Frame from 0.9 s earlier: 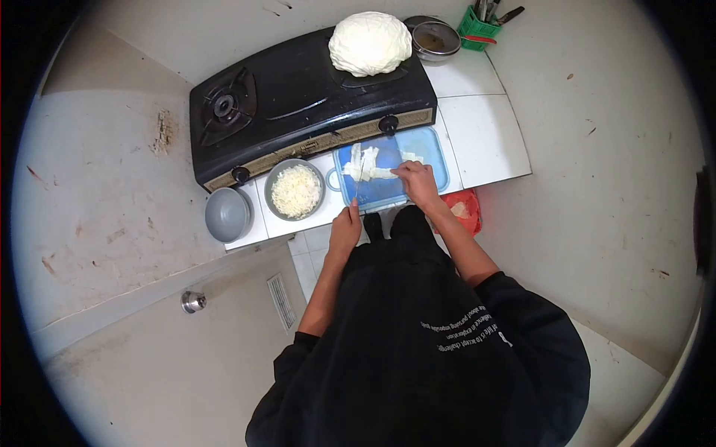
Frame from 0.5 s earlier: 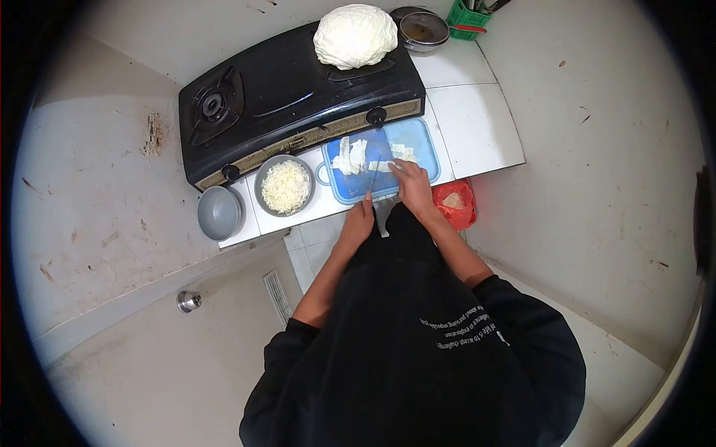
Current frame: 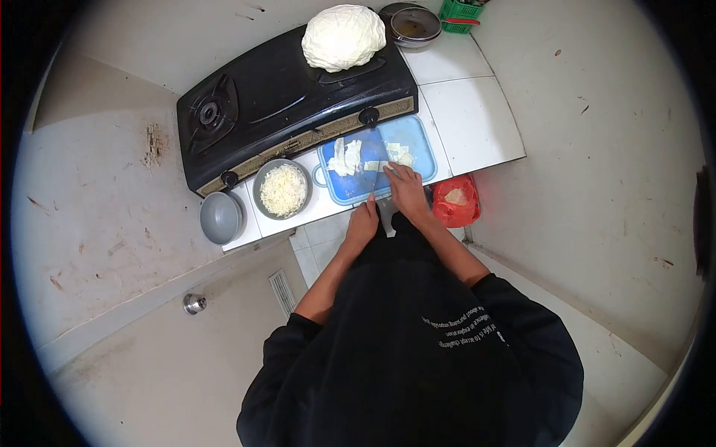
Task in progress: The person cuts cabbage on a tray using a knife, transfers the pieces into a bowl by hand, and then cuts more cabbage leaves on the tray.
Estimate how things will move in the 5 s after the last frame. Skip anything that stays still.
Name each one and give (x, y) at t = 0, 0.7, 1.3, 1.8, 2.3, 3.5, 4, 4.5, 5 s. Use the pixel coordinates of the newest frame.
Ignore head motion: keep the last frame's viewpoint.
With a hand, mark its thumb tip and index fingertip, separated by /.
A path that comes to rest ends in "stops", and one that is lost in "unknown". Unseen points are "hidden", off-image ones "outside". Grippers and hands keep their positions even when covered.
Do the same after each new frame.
small kitchen knife: (375, 184) (365, 184) (358, 182) (360, 181) (351, 181) (364, 184) (372, 184) (373, 185) (353, 182)
left hand: (371, 196)/(371, 210) (364, 194)/(365, 208) (357, 192)/(359, 208) (357, 190)/(359, 206) (349, 190)/(352, 207) (362, 194)/(365, 212) (373, 193)/(380, 213) (373, 197)/(375, 211) (353, 192)/(358, 206)
right hand: (393, 184)/(385, 168) (387, 171)/(387, 155) (385, 162)/(387, 151) (381, 167)/(379, 157) (375, 161)/(372, 152) (391, 172)/(387, 159) (387, 178)/(375, 162) (381, 172)/(378, 157) (368, 169)/(365, 163)

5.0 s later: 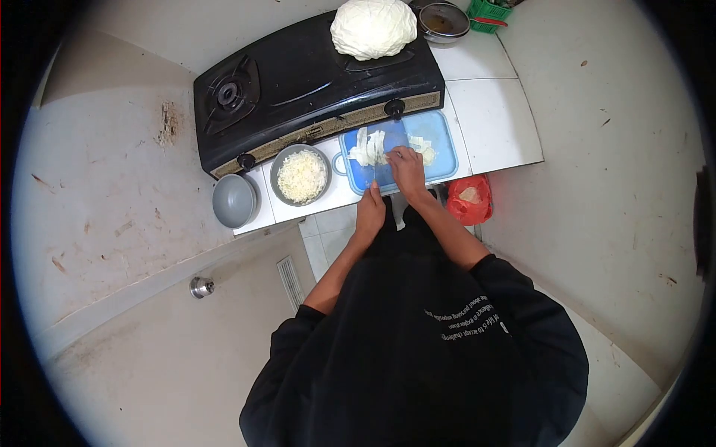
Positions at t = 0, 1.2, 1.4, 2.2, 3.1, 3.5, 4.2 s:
small cabbage leaf piece: hidden (387, 134) (387, 135) hidden (412, 139) stops
wide cabbage leaf strip: hidden (374, 148) (374, 148) (375, 152) (392, 157) stops
right hand: (390, 161)/(388, 154) (395, 142)/(392, 134) (397, 140)/(392, 131) (380, 149)/(377, 138) (413, 162)/(410, 155) (402, 177)/(398, 160) (401, 174)/(401, 160)

